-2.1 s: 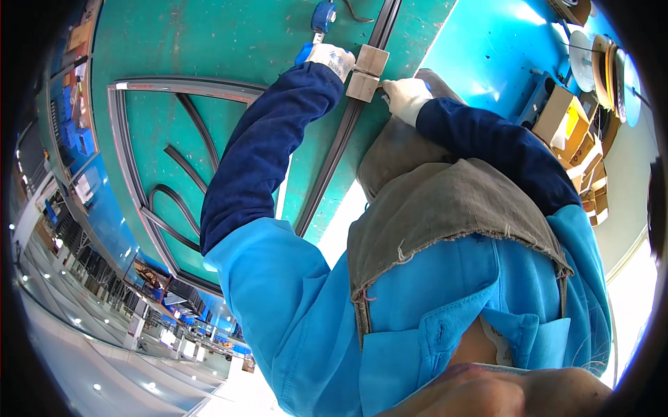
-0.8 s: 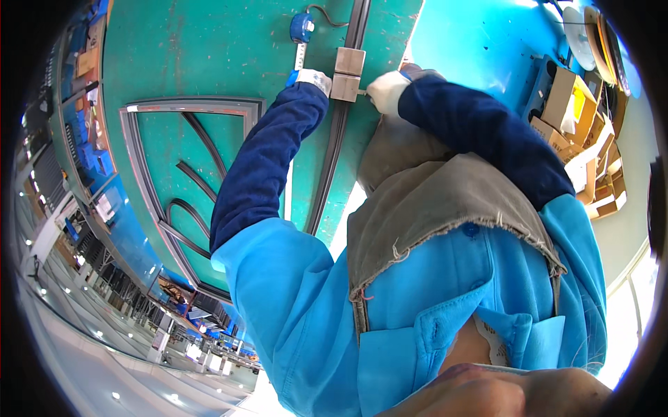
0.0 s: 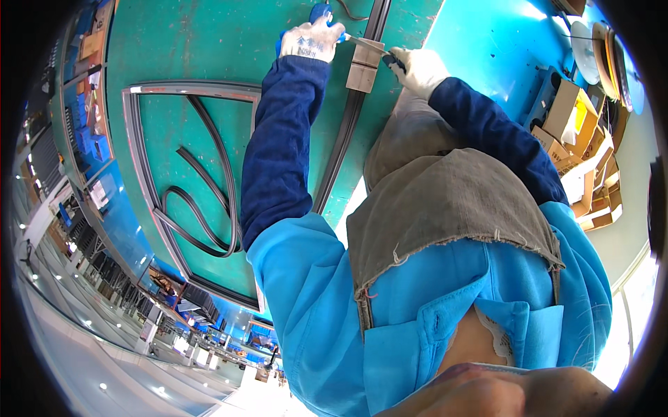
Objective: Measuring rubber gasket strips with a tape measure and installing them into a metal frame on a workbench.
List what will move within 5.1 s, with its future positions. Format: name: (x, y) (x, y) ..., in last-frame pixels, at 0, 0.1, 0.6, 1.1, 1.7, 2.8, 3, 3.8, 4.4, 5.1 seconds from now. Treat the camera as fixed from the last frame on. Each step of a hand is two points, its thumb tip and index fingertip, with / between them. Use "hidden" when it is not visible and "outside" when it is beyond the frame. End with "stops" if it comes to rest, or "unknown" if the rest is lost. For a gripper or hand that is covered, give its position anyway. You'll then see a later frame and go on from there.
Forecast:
long black rubber gasket strip: (378, 19) (378, 19) (378, 19) (378, 19) (378, 19) outside outside (379, 13) stops
short black rubber gasket strip: (338, 154) (338, 154) (338, 154) (338, 154) (323, 178) (302, 189) (302, 189) (303, 196) (314, 201) (288, 225)
thin blade with taped ends: (367, 45) (366, 44) (367, 67) (365, 67) outside outside outside outside hidden hidden
left hand: (332, 40)/(337, 31) (330, 42)/(332, 31) (342, 57)/(346, 65) (345, 60)/(348, 70) (368, 110)/(340, 98) (387, 77)/(350, 70) unknown
right hand: (393, 67)/(394, 59) (397, 67)/(399, 58) (389, 84)/(396, 77) (385, 70)/(380, 87) outside (382, 31)/(364, 33) (380, 33)/(363, 36) outside outside outside

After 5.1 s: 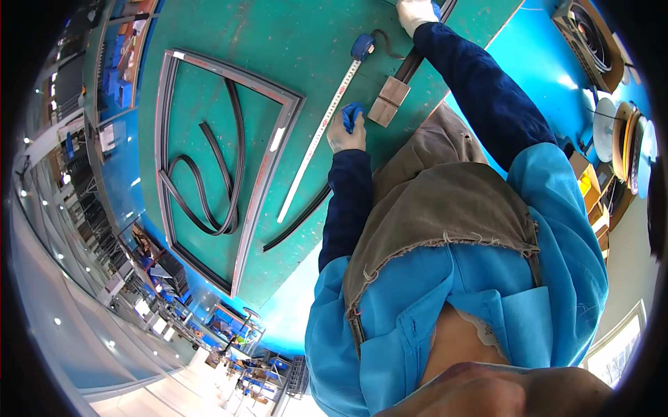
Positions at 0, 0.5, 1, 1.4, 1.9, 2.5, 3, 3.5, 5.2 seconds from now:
long black rubber gasket strip: (411, 63) (411, 63) (411, 63) (411, 63) (426, 6) (432, 30) stops
thin blade with taped ends: hidden (390, 89) (385, 105) (388, 104) (392, 105) (382, 97) stops
left hand: (358, 113)/(351, 107) (357, 74)/(362, 76) (365, 92)/(361, 91) (369, 94)/(366, 93) (371, 92)/(365, 96) (413, 108)/(403, 120) (406, 101)/(402, 111) (400, 105)/(396, 110) (404, 99)/(403, 106)
right hand: (403, 16)/(409, 11) (415, 102)/(407, 97) (404, 112)/(400, 122) (405, 112)/(402, 123) (417, 73)/(418, 65) (365, 80)/(352, 85) (366, 83)/(365, 81) (368, 75)/(369, 74) (369, 85)/(368, 83)

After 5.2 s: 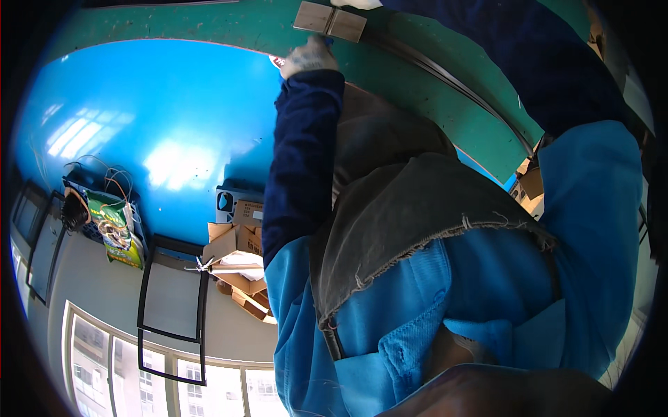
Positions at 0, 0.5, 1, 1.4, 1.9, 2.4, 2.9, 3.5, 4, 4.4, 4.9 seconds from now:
long black rubber gasket strip: (459, 85) (459, 85) (459, 85) (459, 85) (459, 85) (459, 85) (480, 104) (486, 83) (535, 137) (535, 137) (508, 133)
slotted metal cutting guide block: (330, 22) (330, 22) (330, 22) (330, 22) (330, 22) (330, 22) (323, 26) (327, 26) (324, 31) (316, 25) (307, 28)
thin blade with taped ends: (330, 24) (340, 26) (330, 31) (328, 28) (333, 27) (343, 5) (424, 7) stops
left hand: (332, 44)/(320, 44) (332, 51)/(323, 54) (336, 58)/(326, 59) (344, 57)/(334, 59) (337, 55)/(327, 55) (315, 44)/(285, 28) (296, 23)/(288, 8) outside (343, 13)/outside (314, 43)/(320, 5) (295, 45)/(304, 6)
right hand: (342, 4)/(343, 3) (343, 4)/(343, 4) (344, 7)/(346, 7) (349, 10)/(352, 8) (360, 9)/(359, 11) (403, 0)/outside (399, 63)/(398, 44) (382, 48)/(389, 29) (446, 79)/(459, 64) (489, 91)/(503, 87) (403, 78)/(409, 63)

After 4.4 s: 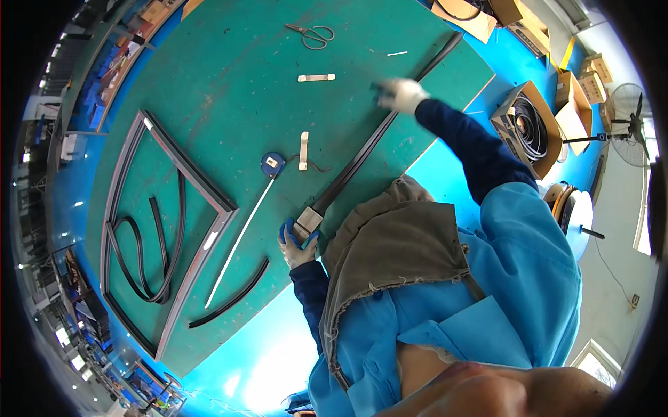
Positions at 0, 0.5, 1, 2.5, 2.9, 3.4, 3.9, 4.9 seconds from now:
blue tape measure: (272, 164) (272, 164) (272, 164) (272, 164) (272, 164) (272, 164) (272, 164) (286, 182)
long black rubber gasket strip: (386, 123) (406, 120) (398, 126) (349, 168) (333, 188) (329, 195) (322, 205) (293, 243)
short black rubber gasket strip: (235, 299) (235, 299) (235, 299) (235, 299) (235, 299) (235, 299) (235, 299) (225, 278)
left hand: (317, 232)/(291, 220) (315, 239)/(290, 224) (311, 241)/(291, 227) (317, 230)/(299, 214) (317, 228)/(299, 215) (314, 229)/(299, 213) (315, 227)/(300, 211) (229, 280)/(226, 278)
right hand: (384, 101)/(382, 81) (364, 176)/(354, 166) (358, 180)/(348, 173) (340, 186)/(329, 182) (357, 168)/(342, 163) (344, 184)/(336, 178) (332, 198)/(323, 193) (297, 175)/(274, 158)

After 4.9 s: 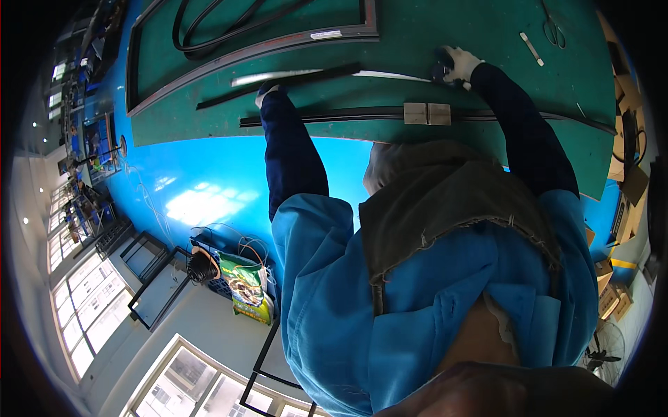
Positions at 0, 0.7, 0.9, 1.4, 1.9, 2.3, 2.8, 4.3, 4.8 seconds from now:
blue tape measure: (443, 71) (437, 79) (452, 81) (463, 118) (465, 118) (465, 118) (466, 116) (448, 106) (458, 106)
long black rubber gasket strip: (459, 115) (459, 115) (459, 115) (459, 115) (394, 114) (394, 115) (398, 112) (395, 110) (395, 118)
left hand: (280, 87)/(277, 84) (311, 93)/(299, 76) (301, 95)/(278, 88) (284, 117)/(282, 122) (257, 113)/(270, 106) (245, 114)/(262, 105) (243, 107)/(260, 104) (389, 109)/(384, 109) (382, 115)/(380, 112)
right hand: (448, 76)/(443, 46) (444, 91)/(436, 64) (458, 92)/(450, 65) (472, 130)/(464, 104) (473, 129)/(464, 103) (473, 129)/(465, 104) (471, 127)/(466, 100) (447, 113)/(451, 87) (456, 114)/(462, 88)

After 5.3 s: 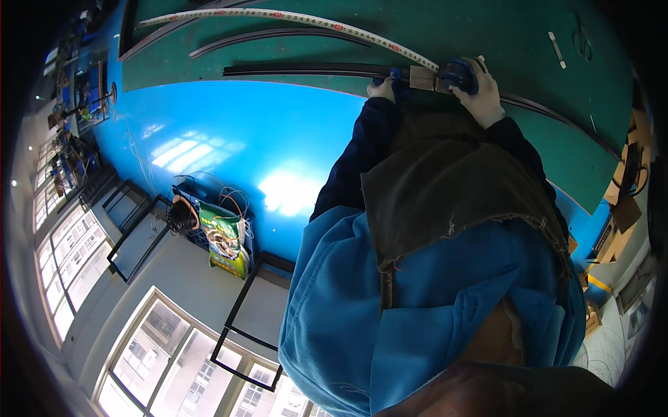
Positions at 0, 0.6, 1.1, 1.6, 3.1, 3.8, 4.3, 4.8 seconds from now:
blue tape measure: (456, 76) (458, 85) (465, 84) (467, 85) (465, 83) (455, 84) stops
long black rubber gasket strip: (404, 75) (396, 79) (394, 78) (399, 79) (403, 77) (394, 77) (390, 78) (395, 78)
left hand: (395, 72)/(391, 73) (245, 65)/(262, 55) (234, 71)/(251, 60) (240, 62)/(253, 63) (388, 71)/(387, 70) (246, 66)/(256, 54) (222, 70)/(238, 46) (235, 58)/(246, 58)
right hand: (454, 85)/(462, 59) (461, 99)/(461, 70) (466, 96)/(466, 68) (467, 96)/(466, 68) (463, 92)/(471, 66) stops

